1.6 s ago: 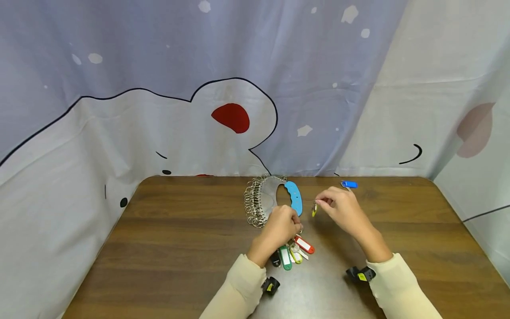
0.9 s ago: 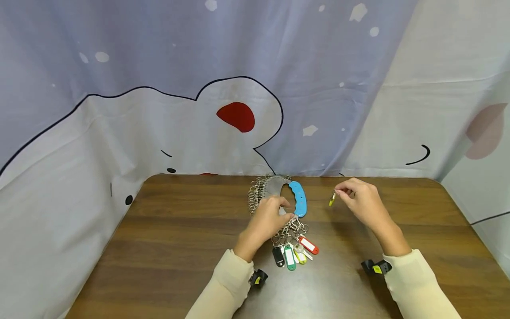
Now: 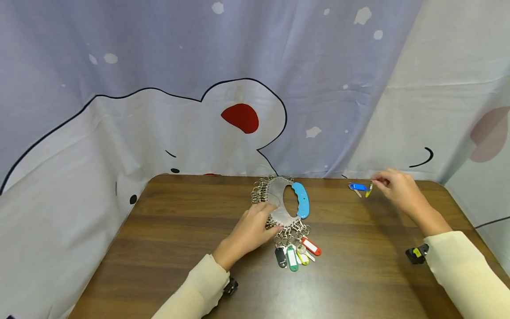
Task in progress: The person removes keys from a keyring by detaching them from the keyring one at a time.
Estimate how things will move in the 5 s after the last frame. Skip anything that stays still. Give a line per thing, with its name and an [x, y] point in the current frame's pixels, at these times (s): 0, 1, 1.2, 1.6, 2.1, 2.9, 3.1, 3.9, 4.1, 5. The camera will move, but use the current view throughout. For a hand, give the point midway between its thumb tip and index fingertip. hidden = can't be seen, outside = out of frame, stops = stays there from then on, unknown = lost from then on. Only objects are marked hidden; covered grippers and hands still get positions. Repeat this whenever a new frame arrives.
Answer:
key with yellow tag: [368, 192] [379, 192] [377, 192] [367, 192] [357, 193] stops
left hand: [277, 215] [264, 226] [264, 226] [266, 226] [266, 226] [265, 215] [266, 213] [275, 220] [279, 222] [288, 224]
right hand: [367, 181] [371, 183] [366, 185] [358, 188] [348, 190] [348, 183] [347, 184] [309, 215] [304, 221] [297, 234]

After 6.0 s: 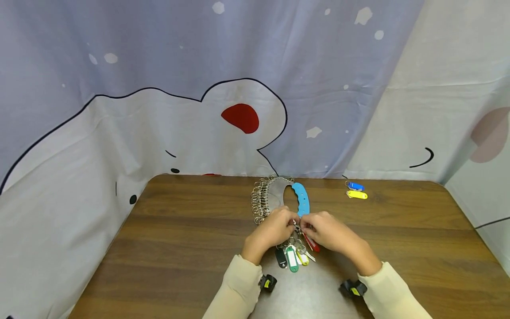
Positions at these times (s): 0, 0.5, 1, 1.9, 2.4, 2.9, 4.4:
key with red tag: [311, 243] [308, 240] [303, 236] stops

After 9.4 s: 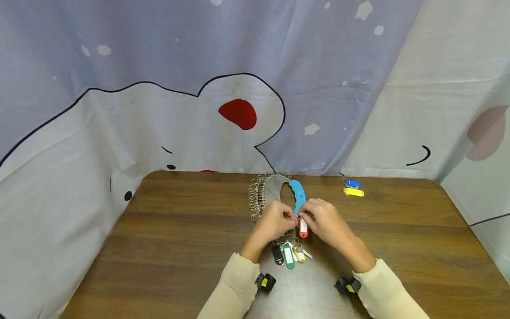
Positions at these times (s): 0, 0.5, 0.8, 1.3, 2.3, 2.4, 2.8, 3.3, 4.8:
key with red tag: [303, 227] [304, 219] [305, 220] [310, 211] [354, 193] [358, 191] [370, 192] [382, 197] hidden
left hand: [290, 221] [290, 226] [290, 226] [290, 216] [274, 201] [272, 202] [265, 204] [255, 208] [259, 225]
right hand: [295, 214] [298, 210] [299, 208] [306, 201] unknown

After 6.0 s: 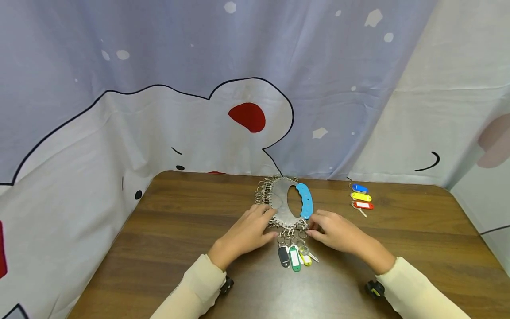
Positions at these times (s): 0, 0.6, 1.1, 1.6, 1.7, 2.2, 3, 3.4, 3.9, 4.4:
key with yellow tag: [306, 258] [306, 258] [306, 258] [306, 258] [306, 258] [306, 258] [303, 246] [301, 240] stops
left hand: [275, 220] [284, 218] [285, 218] [287, 217] [287, 216] [288, 224] [293, 232] [294, 229] [292, 225] unknown
right hand: [305, 230] [302, 234] [303, 231] [301, 230] [301, 229] [299, 239] [299, 231] [298, 227] stops

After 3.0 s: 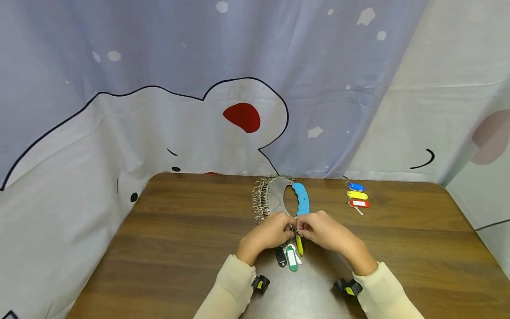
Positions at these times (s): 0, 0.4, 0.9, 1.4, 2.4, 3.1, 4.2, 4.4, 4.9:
key with yellow tag: [300, 245] [298, 240] [297, 238] [297, 237] [295, 236] [293, 235] stops
right hand: [295, 231] [295, 227] [293, 225] [293, 225] [292, 223] [290, 225] [293, 221] stops

